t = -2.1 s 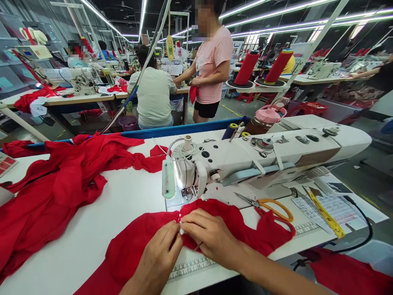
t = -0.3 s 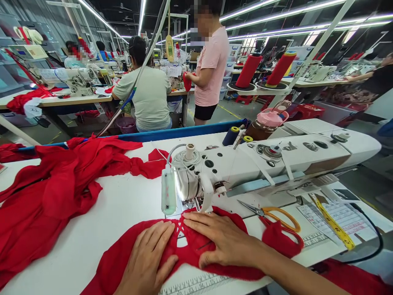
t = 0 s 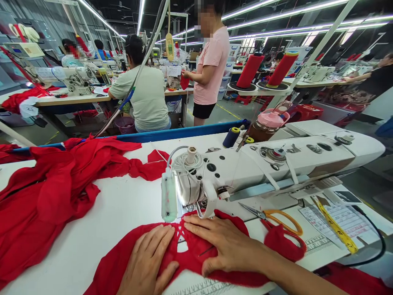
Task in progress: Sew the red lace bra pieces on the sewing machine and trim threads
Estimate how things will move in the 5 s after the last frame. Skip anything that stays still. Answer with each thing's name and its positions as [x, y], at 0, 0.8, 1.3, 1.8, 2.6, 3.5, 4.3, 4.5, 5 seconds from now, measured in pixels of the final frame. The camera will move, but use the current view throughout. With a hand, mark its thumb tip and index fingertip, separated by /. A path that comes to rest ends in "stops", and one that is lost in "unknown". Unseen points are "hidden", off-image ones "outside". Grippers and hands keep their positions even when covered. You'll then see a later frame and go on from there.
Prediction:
left hand: [171, 254]/[173, 230] [171, 254]/[175, 231] [170, 256]/[172, 235] [170, 259]/[172, 235] [170, 258]/[173, 238] [168, 259]/[177, 247] stops

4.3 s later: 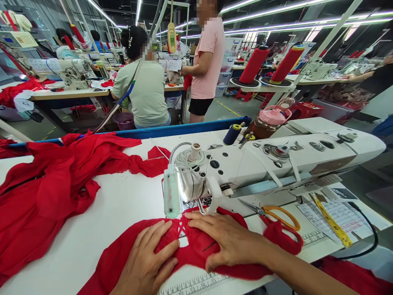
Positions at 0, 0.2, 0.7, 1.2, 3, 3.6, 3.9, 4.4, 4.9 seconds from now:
red lace bra piece: [181, 243] [181, 242] [181, 242] [180, 242] [154, 286] [172, 279] [173, 271] [171, 267] [172, 267]
scissors with red and orange handles: [272, 216] [272, 216] [272, 216] [272, 216] [272, 216] [272, 216] [272, 216] [258, 210] [270, 217]
thin dark metal pick: [209, 246] [209, 246] [209, 246] [209, 246] hidden hidden [204, 227] hidden hidden
left hand: [169, 254]/[178, 243] [169, 252]/[177, 242] [168, 253]/[177, 243] [170, 253]/[172, 236] [170, 245]/[158, 249] [171, 249]/[172, 242] [182, 241]/[181, 240] [180, 239]/[180, 241] [179, 237]/[180, 238]
right hand: [205, 274]/[186, 225] [205, 274]/[187, 225] [206, 274]/[187, 225] [205, 274]/[186, 225] [181, 287]/[167, 283] [181, 241]/[188, 250] [185, 230]/[191, 240] [261, 209]/[251, 203] [286, 227]/[272, 219]

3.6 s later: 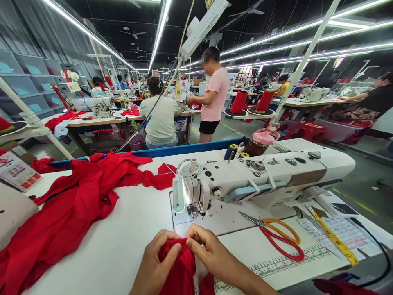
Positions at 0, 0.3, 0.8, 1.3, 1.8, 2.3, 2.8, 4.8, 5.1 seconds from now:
red lace bra piece: [179, 269] [180, 263] [178, 260] [179, 261] [178, 263] [177, 263] [177, 263] [179, 266] [180, 269]
scissors with red and orange handles: [272, 231] [272, 231] [259, 223] [273, 232] [250, 250] [223, 253] [222, 251] [250, 224] [254, 225]
thin dark metal pick: hidden [205, 228] hidden hidden hidden hidden hidden hidden [206, 236]
left hand: [179, 243]/[179, 241] [187, 236]/[186, 240] [186, 235]/[186, 242] [184, 234]/[186, 239] [184, 235]/[185, 241] [183, 234]/[185, 242] [184, 235]/[184, 244] [186, 237]/[182, 247] [186, 240]/[186, 249]
right hand: [186, 238]/[192, 247] [190, 230]/[194, 239] [258, 220]/[251, 215] [287, 240]/[274, 233] [251, 254]/[246, 248] [230, 256]/[225, 252] [229, 251]/[225, 246] [254, 225]/[247, 222] [192, 242]/[188, 245]

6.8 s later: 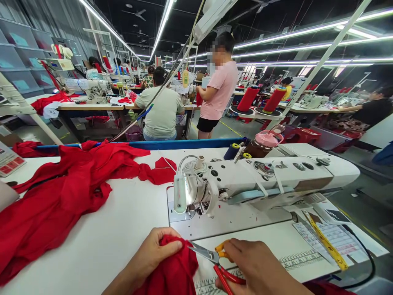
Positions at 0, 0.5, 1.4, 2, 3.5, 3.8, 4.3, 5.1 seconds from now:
red lace bra piece: [174, 270] [174, 270] [175, 271] [173, 271] [138, 234] [140, 231] [143, 229] [145, 227]
scissors with red and orange handles: [224, 263] [216, 261] [250, 229] [254, 229] stops
left hand: [185, 241]/[181, 247] [185, 246]/[183, 250] [186, 243]/[180, 243] [185, 242]/[180, 246] [177, 237]/[184, 227] [183, 234]/[187, 222] [179, 225]/[190, 218] [193, 235]/[192, 222]
right hand: [220, 279]/[226, 263] [210, 274]/[221, 263] [255, 231]/[250, 228] [188, 244]/[185, 234] [197, 231]/[184, 221] [200, 223]/[192, 220] [202, 222]/[204, 233] [203, 222]/[204, 226]

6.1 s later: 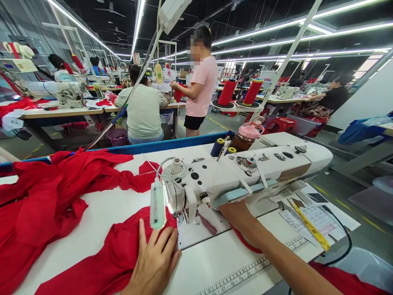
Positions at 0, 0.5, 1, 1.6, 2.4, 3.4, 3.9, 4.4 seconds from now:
small pink-handled tool: [208, 224] [208, 265] [215, 241] [222, 215] stops
right hand: [226, 200]/[225, 212] [197, 232]/[197, 229] [204, 218]/[205, 221] [183, 231]/[183, 231] stops

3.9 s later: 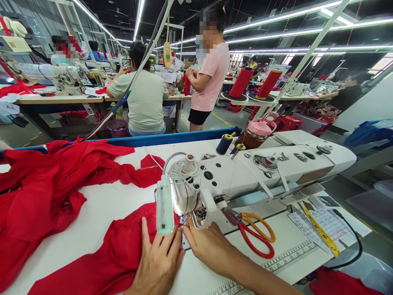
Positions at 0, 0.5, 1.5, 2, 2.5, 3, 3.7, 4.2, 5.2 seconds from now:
left hand: [184, 243]/[184, 231] [183, 242]/[184, 231] [184, 243]/[184, 230] [184, 243]/[184, 230] [184, 243]/[184, 230] [184, 243]/[184, 230] [181, 243]/[183, 231] [173, 236]/[179, 223] [174, 234]/[181, 232]
right hand: [189, 228]/[186, 230] [188, 230]/[186, 232] [188, 229]/[187, 234] [188, 228]/[187, 232] [188, 229]/[187, 230] [191, 230]/[187, 234] [188, 230]/[188, 226] [184, 222]/[183, 224] [184, 225]/[180, 220]

